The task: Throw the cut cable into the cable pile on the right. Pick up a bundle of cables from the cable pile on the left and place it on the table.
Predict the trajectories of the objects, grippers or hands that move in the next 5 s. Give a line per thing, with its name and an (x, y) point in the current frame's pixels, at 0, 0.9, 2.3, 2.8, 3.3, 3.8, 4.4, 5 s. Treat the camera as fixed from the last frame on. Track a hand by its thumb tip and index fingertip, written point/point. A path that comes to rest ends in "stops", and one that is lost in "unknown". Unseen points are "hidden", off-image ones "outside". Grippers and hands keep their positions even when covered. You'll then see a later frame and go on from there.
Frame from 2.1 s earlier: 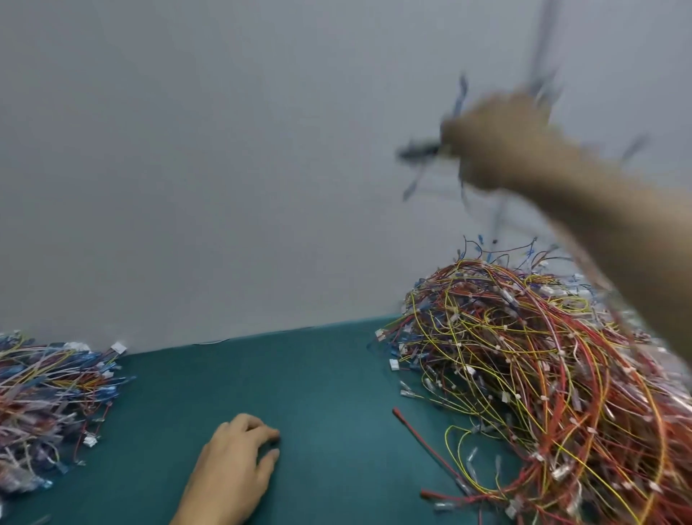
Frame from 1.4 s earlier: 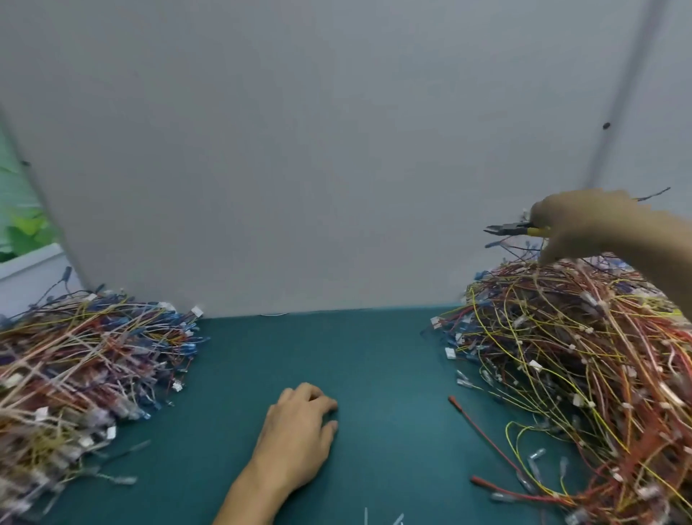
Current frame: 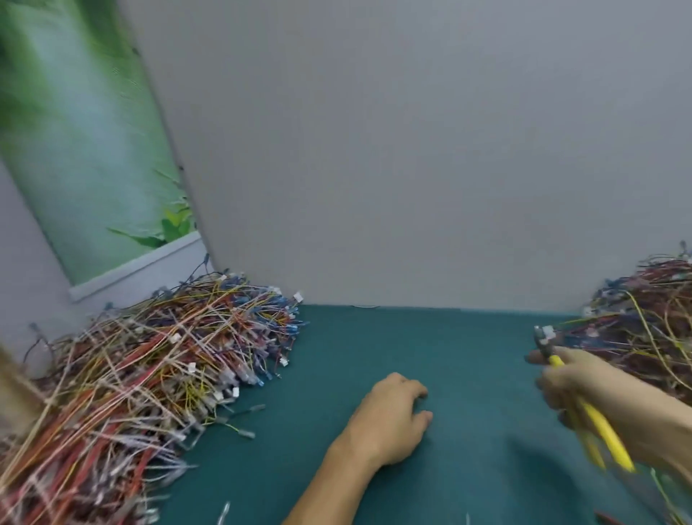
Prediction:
yellow-handled cutting pliers: (573, 395) (503, 435) (501, 436) (498, 436) (565, 389) (568, 408) (621, 376) (624, 375)
multicolored cable bundle with white zip ties: hidden hidden (207, 307) (224, 245) (301, 232) (396, 436) (414, 415) (464, 459)
left hand: (428, 407)/(424, 386) (191, 323)/(202, 325) (233, 264)/(231, 265) (219, 153)/(214, 155) (443, 85)/(438, 90) (518, 366)/(519, 367) (382, 500)/(419, 481) (425, 343)/(430, 373)
right hand: (541, 405)/(523, 370) (473, 421)/(466, 395) (475, 429)/(471, 407) (478, 430)/(478, 412) (528, 365)/(537, 372) (527, 345)/(527, 351) (582, 325)/(614, 335) (574, 333)/(616, 339)

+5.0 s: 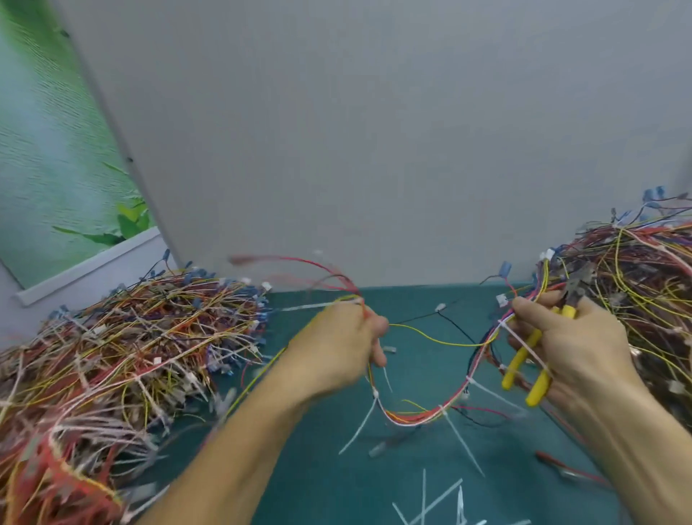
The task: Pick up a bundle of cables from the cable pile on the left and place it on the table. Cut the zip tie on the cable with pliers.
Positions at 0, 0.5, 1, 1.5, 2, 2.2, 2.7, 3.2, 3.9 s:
yellow-handled cutting pliers: (551, 330) (573, 327) (557, 344) (531, 369) (539, 372) (537, 370) (451, 379) (481, 385) (528, 384)
multicolored cable bundle with white zip ties: (416, 419) (436, 363) (403, 416) (410, 454) (403, 420) (403, 427) (401, 430) (406, 453) (391, 438)
left hand: (379, 317)/(385, 345) (356, 227)/(364, 235) (317, 361)/(317, 363) (290, 376)/(283, 387) (249, 401)/(242, 342) (316, 320)/(289, 292) (308, 370)/(297, 367) (331, 374)/(333, 363) (307, 374)/(313, 365)
right hand: (512, 297)/(544, 299) (538, 288)/(571, 293) (514, 343)/(532, 342) (515, 385)/(528, 378) (534, 389)/(538, 382) (530, 389)/(535, 381) (433, 377)/(434, 372) (470, 373)/(482, 374) (499, 407)/(523, 397)

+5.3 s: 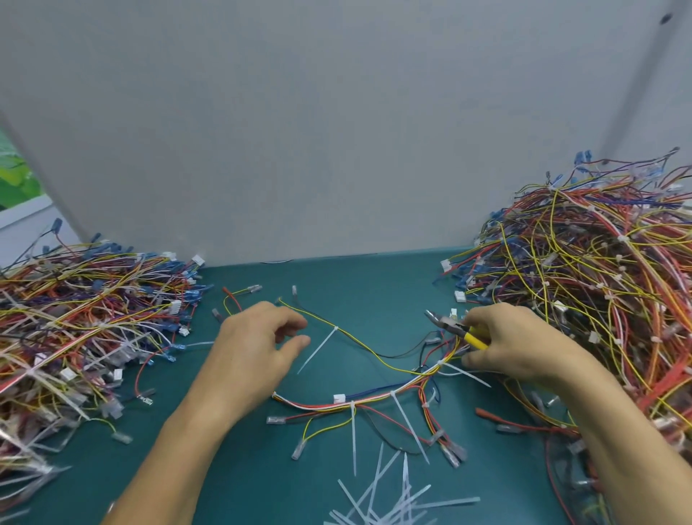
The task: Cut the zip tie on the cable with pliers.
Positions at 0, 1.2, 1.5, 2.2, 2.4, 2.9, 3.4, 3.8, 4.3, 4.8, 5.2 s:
yellow-handled cutting pliers: (472, 340) (473, 348) (488, 371) (478, 379) (477, 379) (476, 381) (475, 383) (473, 386) (462, 377) (456, 372) (462, 390)
multicolored cable bundle with white zip ties: (337, 406) (311, 424) (309, 424) (313, 425) (313, 424) (315, 426) (316, 425) (315, 425) (342, 421) (360, 425) (313, 426)
left hand: (306, 336)/(308, 326) (419, 370)/(417, 359) (405, 365)/(406, 357) (409, 368)/(406, 349) (411, 368)/(406, 348) (409, 368)/(404, 347) (410, 368)/(403, 349) (408, 367)/(402, 349) (365, 322)/(385, 325) (381, 414)/(396, 392) (436, 436)/(430, 402)
right hand: (456, 355)/(463, 335) (465, 355)/(472, 353) (492, 376)/(496, 368) (485, 380)/(489, 371) (487, 380)/(491, 373) (487, 380)/(490, 372) (486, 380)/(487, 375) (478, 381)/(477, 375) (460, 370)/(447, 361) (455, 369)/(442, 357) (466, 389)/(456, 377)

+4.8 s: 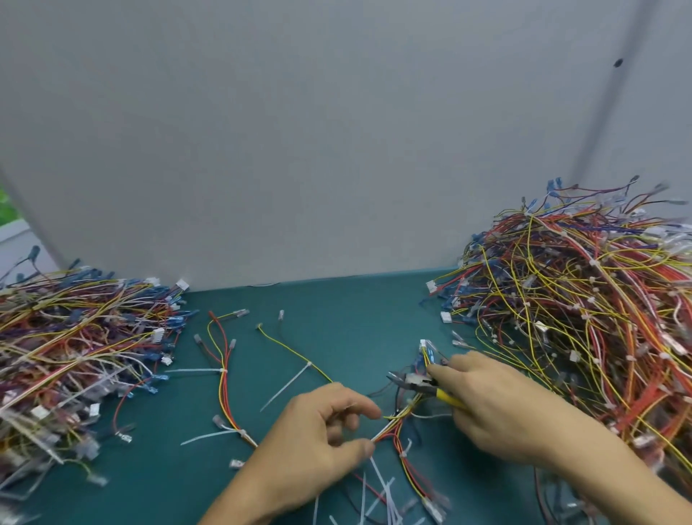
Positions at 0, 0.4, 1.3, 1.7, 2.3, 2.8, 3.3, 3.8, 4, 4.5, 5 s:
yellow-handled cutting pliers: (446, 395) (452, 413) (466, 440) (458, 447) (450, 448) (449, 449) (450, 452) (437, 464) (436, 464) (438, 458) (414, 425)
multicolored cable bundle with white zip ties: (351, 455) (303, 458) (318, 457) (316, 458) (318, 458) (320, 458) (321, 459) (327, 449) (327, 449) (333, 447) (336, 446)
left hand: (373, 442)/(387, 419) (428, 463)/(421, 427) (382, 437)/(391, 423) (384, 437)/(387, 418) (390, 434)/(388, 416) (394, 428)/(385, 416) (382, 418)/(386, 415) (320, 404)/(353, 399) (347, 454)/(362, 429) (364, 455)/(364, 432) (370, 469)/(365, 437)
right hand: (444, 392)/(431, 380) (455, 412)/(445, 400) (478, 440)/(470, 432) (465, 444)/(458, 436) (455, 433)/(441, 425) (459, 434)/(450, 429) (457, 443)/(453, 441) (438, 460)/(444, 454) (433, 460)/(441, 452) (447, 454)/(453, 449) (408, 430)/(408, 417)

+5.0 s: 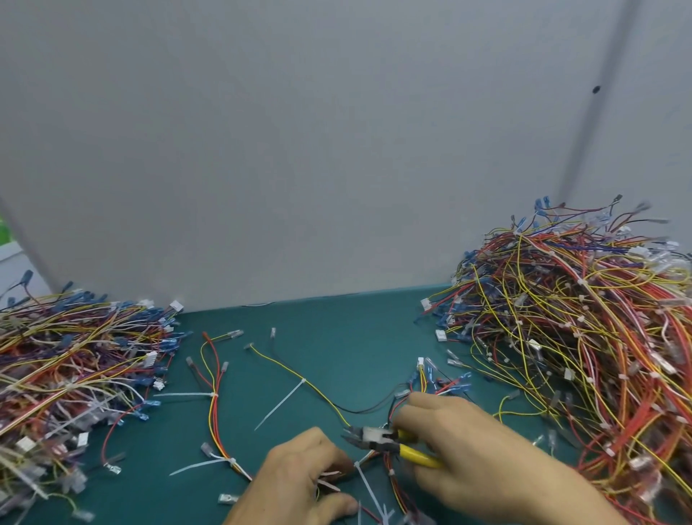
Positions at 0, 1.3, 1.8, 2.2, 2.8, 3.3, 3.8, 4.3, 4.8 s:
yellow-handled cutting pliers: (409, 450) (402, 456) (403, 453) (431, 442) (415, 459) (413, 462) (410, 466) (392, 468) (399, 467)
multicolored cable bundle with white zip ties: (330, 474) (345, 469) (336, 472) (333, 474) (338, 474) (338, 475) (337, 475) (310, 481) (325, 477)
left hand: (365, 498)/(360, 464) (327, 489)/(364, 474) (331, 481)/(340, 483) (363, 480)/(362, 448) (345, 442)/(343, 450) (345, 442)/(344, 449) (343, 430)/(342, 454) (281, 442)/(296, 447) (347, 490)/(344, 471)
right hand: (403, 456)/(403, 442) (391, 459)/(393, 444) (392, 459)/(392, 446) (433, 435)/(424, 429) (416, 438)/(402, 431) (415, 448)/(403, 437) (418, 454)/(406, 450) (385, 463)/(382, 451) (400, 465)/(390, 450)

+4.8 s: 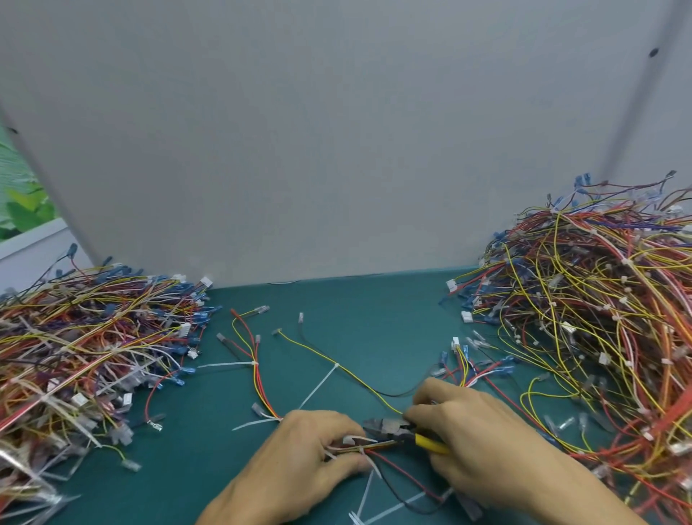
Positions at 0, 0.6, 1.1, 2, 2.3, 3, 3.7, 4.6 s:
yellow-handled cutting pliers: (424, 439) (415, 449) (410, 449) (445, 450) (390, 435) (351, 439) (352, 440) (352, 445)
multicolored cable bundle with white zip ties: (351, 445) (350, 445) (349, 447) (374, 463) (366, 463) (349, 458) (347, 459) (340, 453)
left hand: (374, 457)/(369, 440) (358, 425)/(351, 431) (357, 422)/(351, 433) (272, 413)/(284, 403) (313, 437)/(319, 414) (316, 419)/(309, 426) (318, 416)/(309, 424) (308, 401)/(298, 414)
right hand: (425, 438)/(415, 423) (428, 437)/(416, 429) (425, 438)/(415, 435) (447, 443)/(440, 436) (391, 428)/(384, 422) (361, 428)/(354, 419) (359, 429)/(341, 419) (344, 444)/(355, 431)

